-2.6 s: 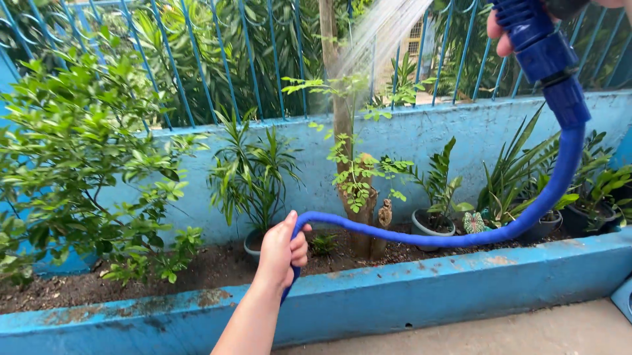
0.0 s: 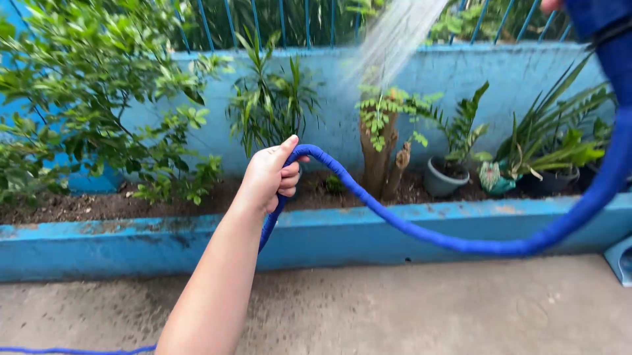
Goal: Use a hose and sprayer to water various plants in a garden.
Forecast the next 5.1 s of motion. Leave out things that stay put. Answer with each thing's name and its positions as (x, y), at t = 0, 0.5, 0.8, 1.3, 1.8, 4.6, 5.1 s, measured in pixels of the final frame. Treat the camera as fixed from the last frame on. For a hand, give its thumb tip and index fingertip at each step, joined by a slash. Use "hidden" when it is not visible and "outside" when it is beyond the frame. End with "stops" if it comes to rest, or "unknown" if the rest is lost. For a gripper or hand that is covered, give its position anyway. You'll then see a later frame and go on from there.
blue garden hose: (395, 221) (386, 252) (376, 297) (389, 318) (403, 333) (397, 276) (410, 263)
blue spray nozzle: hidden hidden hidden (539, 196) (527, 219) hidden hidden
left hand: (292, 138)/(303, 161) (311, 202)/(317, 222) (317, 222)/(322, 241) (318, 267)/(325, 284) (342, 301)/(348, 318) (357, 284)/(367, 294) (378, 275)/(388, 283)

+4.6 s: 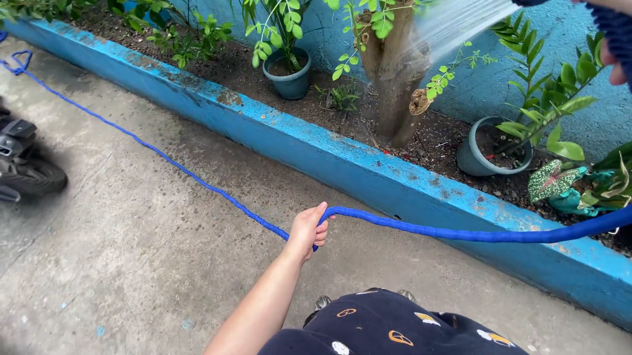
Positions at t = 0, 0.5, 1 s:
blue garden hose: (375, 220) (402, 215) (408, 209)
left hand: (323, 204)/(330, 219) (352, 207)/(360, 221) (357, 206)/(366, 219)

